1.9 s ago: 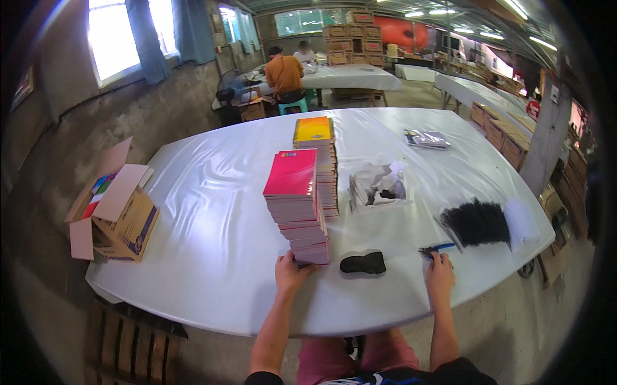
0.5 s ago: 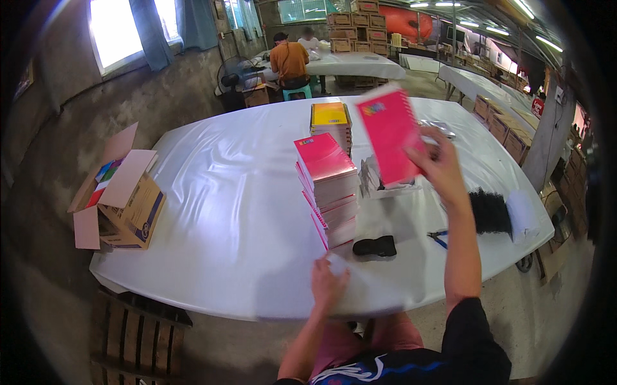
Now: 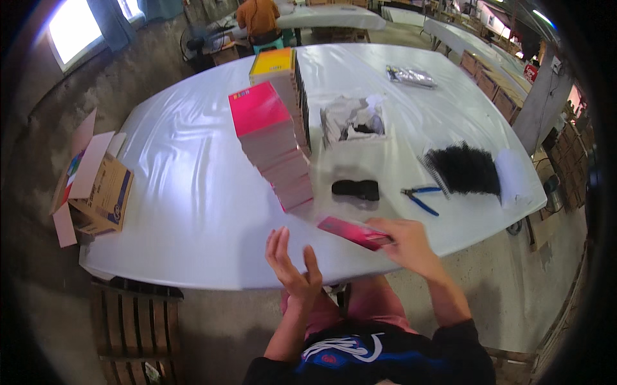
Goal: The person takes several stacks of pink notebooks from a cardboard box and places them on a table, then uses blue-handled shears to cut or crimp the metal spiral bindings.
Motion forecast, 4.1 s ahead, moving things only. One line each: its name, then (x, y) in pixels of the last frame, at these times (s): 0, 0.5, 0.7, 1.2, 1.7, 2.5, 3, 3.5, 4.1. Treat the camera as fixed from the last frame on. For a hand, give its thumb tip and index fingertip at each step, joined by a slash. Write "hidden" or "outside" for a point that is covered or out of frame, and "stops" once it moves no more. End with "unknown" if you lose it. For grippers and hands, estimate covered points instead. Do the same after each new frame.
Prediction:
pink notebook: (355, 233) (331, 242) (325, 240) (325, 251) (326, 247) (327, 252) (329, 251) (330, 257) (335, 255)
black spiral coil: hidden (400, 226) (394, 233) (374, 240) (375, 246) (372, 251) (381, 254) (380, 261) (381, 266)
black rubber sole-shaped pad: (355, 190) (355, 190) (355, 190) (355, 190) (355, 190) (355, 190) (355, 190) (351, 190) (373, 259)
left hand: (304, 247)/(285, 231) (356, 245)/(333, 232) (354, 242)/(330, 236) (351, 249)/(336, 243) (353, 249)/(336, 241) (353, 251)/(334, 241) (347, 251)/(339, 244) (348, 257)/(328, 251) (352, 262)/(327, 253)
right hand: (380, 240)/(372, 226) (388, 234)/(385, 210) (394, 240)/(389, 232) (367, 245)/(362, 236) (365, 249)/(356, 243) (362, 251)/(361, 243) (352, 251)/(357, 246) (366, 205)/(355, 181) (374, 258)/(364, 253)

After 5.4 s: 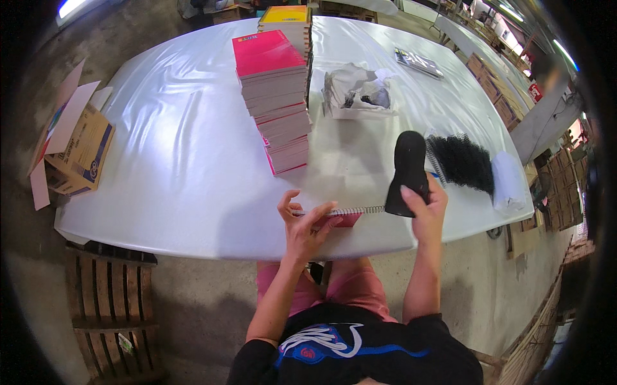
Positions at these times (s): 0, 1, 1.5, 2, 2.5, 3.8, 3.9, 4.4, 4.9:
pink notebook: (330, 218) (327, 222) (330, 223) (333, 223) (332, 224) (330, 212) (333, 233) (348, 247) (327, 213)
black spiral coil: (361, 210) (375, 241) (361, 234) (351, 227) (342, 224) (341, 209) (335, 229) (335, 216) (335, 205)
black rubber sole-shaped pad: (408, 174) (358, 223) (366, 218) (336, 213) (328, 200) (367, 165) stops
blue-handled shears: (435, 177) (435, 177) (435, 177) (435, 177) (435, 177) (404, 242) (358, 266) (372, 271) (429, 223)
left hand: (337, 223)/(327, 211) (339, 230)/(321, 214) (341, 231)/(320, 213) (340, 230)/(305, 199) (338, 226)/(304, 196) (313, 220)/(305, 210) (320, 231)/(313, 217) (331, 246)/(331, 231) (312, 220)/(297, 217)
right hand: (394, 192)/(395, 176) (358, 223)/(349, 216) (362, 217)/(351, 209) (343, 214)/(333, 207) (339, 202)/(328, 191) (379, 234)/(390, 214) (356, 247)/(352, 230) (360, 257)/(342, 238) (396, 227)/(406, 198)

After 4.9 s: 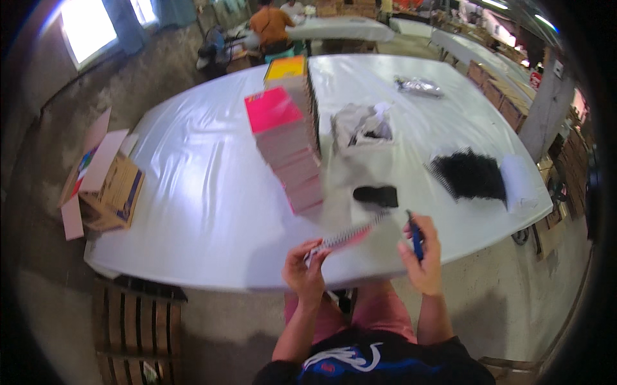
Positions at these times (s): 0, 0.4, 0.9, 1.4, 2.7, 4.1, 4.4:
pink notebook: (340, 243) (325, 230) (335, 241) (337, 241) (320, 239) (227, 247) (227, 247)
black spiral coil: (347, 234) (332, 228) (339, 233) (344, 234) (333, 235) (213, 245) (213, 245)
blue-handled shears: (415, 236) (360, 266) (360, 265) (358, 270) (351, 282) (396, 232) (396, 232)
left hand: (327, 249)/(313, 247) (322, 249)/(309, 254) (317, 248)/(306, 246) (332, 251)/(323, 245) (325, 259)/(322, 252) (290, 283)/(308, 275) (294, 282)/(302, 272)
right hand: (401, 247)/(406, 219) (364, 282)/(354, 254) (361, 277)/(357, 251) (361, 281)/(356, 258) (352, 294)/(342, 277) (286, 100)/(322, 107) (285, 112)/(318, 112)

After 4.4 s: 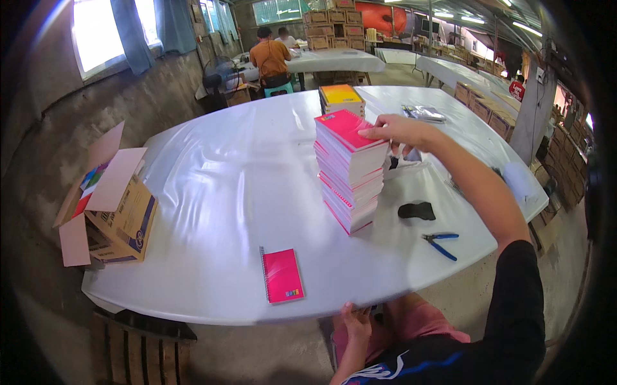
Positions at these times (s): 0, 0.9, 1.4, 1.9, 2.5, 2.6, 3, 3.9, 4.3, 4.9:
pink notebook: (351, 129) (385, 267) (388, 272) (388, 278) (391, 271) (390, 271) (391, 272) (391, 269) (392, 272) (399, 273)
black spiral coil: hidden hidden hidden (448, 187) (435, 253) (430, 255) (431, 256) (432, 256) (428, 258) (435, 272)
left hand: (348, 304)/(348, 295) (375, 319)/(375, 310) (407, 271)/(387, 268) (404, 270)/(391, 275) (410, 266)/(396, 264) (410, 266)/(396, 263) (412, 266)/(397, 266) (413, 265)/(396, 265) (407, 269)/(394, 261) (410, 273)/(389, 270)
right hand: (362, 134)/(378, 137) (408, 266)/(399, 259) (433, 230)/(430, 212) (452, 196)/(452, 188) (429, 257)/(423, 253) (426, 260)/(421, 254) (424, 261)/(420, 254) (422, 263)/(416, 255) (425, 261)/(418, 247) (423, 219)/(414, 209)

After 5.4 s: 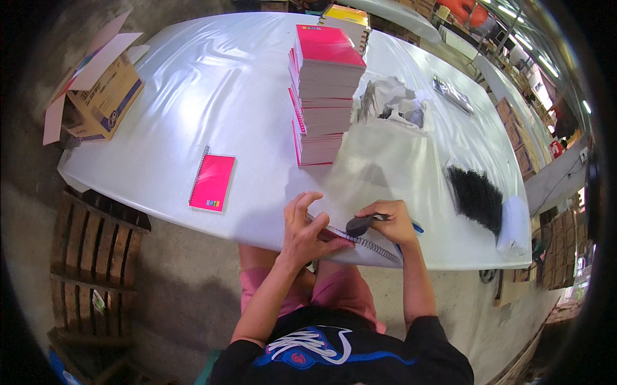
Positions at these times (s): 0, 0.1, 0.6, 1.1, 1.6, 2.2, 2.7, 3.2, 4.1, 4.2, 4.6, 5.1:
pink notebook: (330, 232) (330, 232) (326, 221) (327, 219) (327, 225) (327, 221) (323, 222) (326, 222) (328, 229) (329, 229) (325, 226) (331, 232)
black spiral coil: (375, 248) (371, 245) (380, 218) (383, 217) (368, 230) (365, 226) (352, 227) (368, 238) (372, 252) (372, 249) (364, 249) (355, 238)
black rubber sole-shaped pad: (363, 223) (395, 245) (371, 218) (359, 236) (401, 196) (364, 205) (364, 205) (364, 205) (382, 245) (358, 224) (346, 226) (329, 213)
left hand: (347, 242)/(322, 225) (348, 241)/(324, 224) (349, 228)/(345, 220) (349, 232)/(341, 223) (351, 240)/(342, 228) (346, 235)/(342, 219) (342, 233)/(338, 222) (342, 233)/(337, 224) (342, 242)/(325, 225) (342, 242)/(326, 225) (342, 236)/(319, 210) (333, 230)/(309, 210)
right hand: (364, 227)/(359, 223) (371, 229)/(365, 222) (360, 233)/(374, 214) (355, 248)/(369, 230) (401, 216)/(408, 199) (362, 230)/(365, 218) (351, 233)/(354, 226) (355, 231)/(356, 226) (368, 234)/(359, 227) (367, 228)/(356, 218) (358, 222)/(346, 212) (338, 220)/(330, 209)

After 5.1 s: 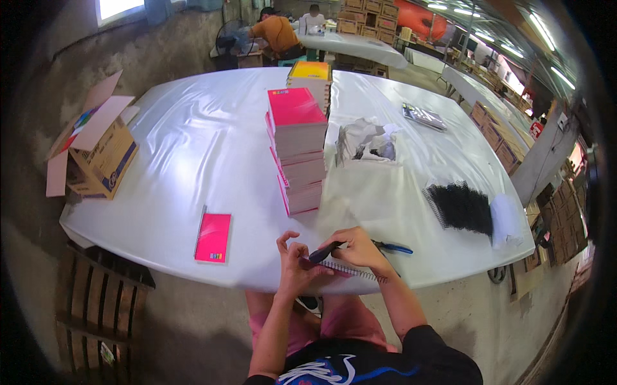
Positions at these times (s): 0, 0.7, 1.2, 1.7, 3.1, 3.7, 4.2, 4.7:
pink notebook: (331, 269) (336, 266) (335, 265) (336, 256) (335, 252) (335, 255) (328, 251) (326, 249)
black spiral coil: (353, 271) (344, 261) (345, 264) (342, 251) (341, 246) (342, 247) (337, 244) (334, 240)
black rubber sole-shaped pad: (326, 251) (327, 242) (327, 247) (379, 213) stops
blue-handled shears: (391, 249) (391, 249) (391, 249) (384, 256) (388, 253) (356, 276) (344, 276) hidden
left hand: (332, 267)/(308, 252) (342, 271)/(307, 243) (341, 269)/(308, 239) (308, 249)/(310, 245) (325, 259)/(320, 250) (322, 258)/(315, 250) (322, 263)/(318, 248) (319, 263)/(313, 249)
right hand: (335, 258)/(327, 248) (333, 250)/(326, 242) (331, 244)/(322, 240) (383, 264)/(391, 237) (378, 257)/(379, 235) (359, 288)/(352, 261) (351, 290)/(341, 262) unknown

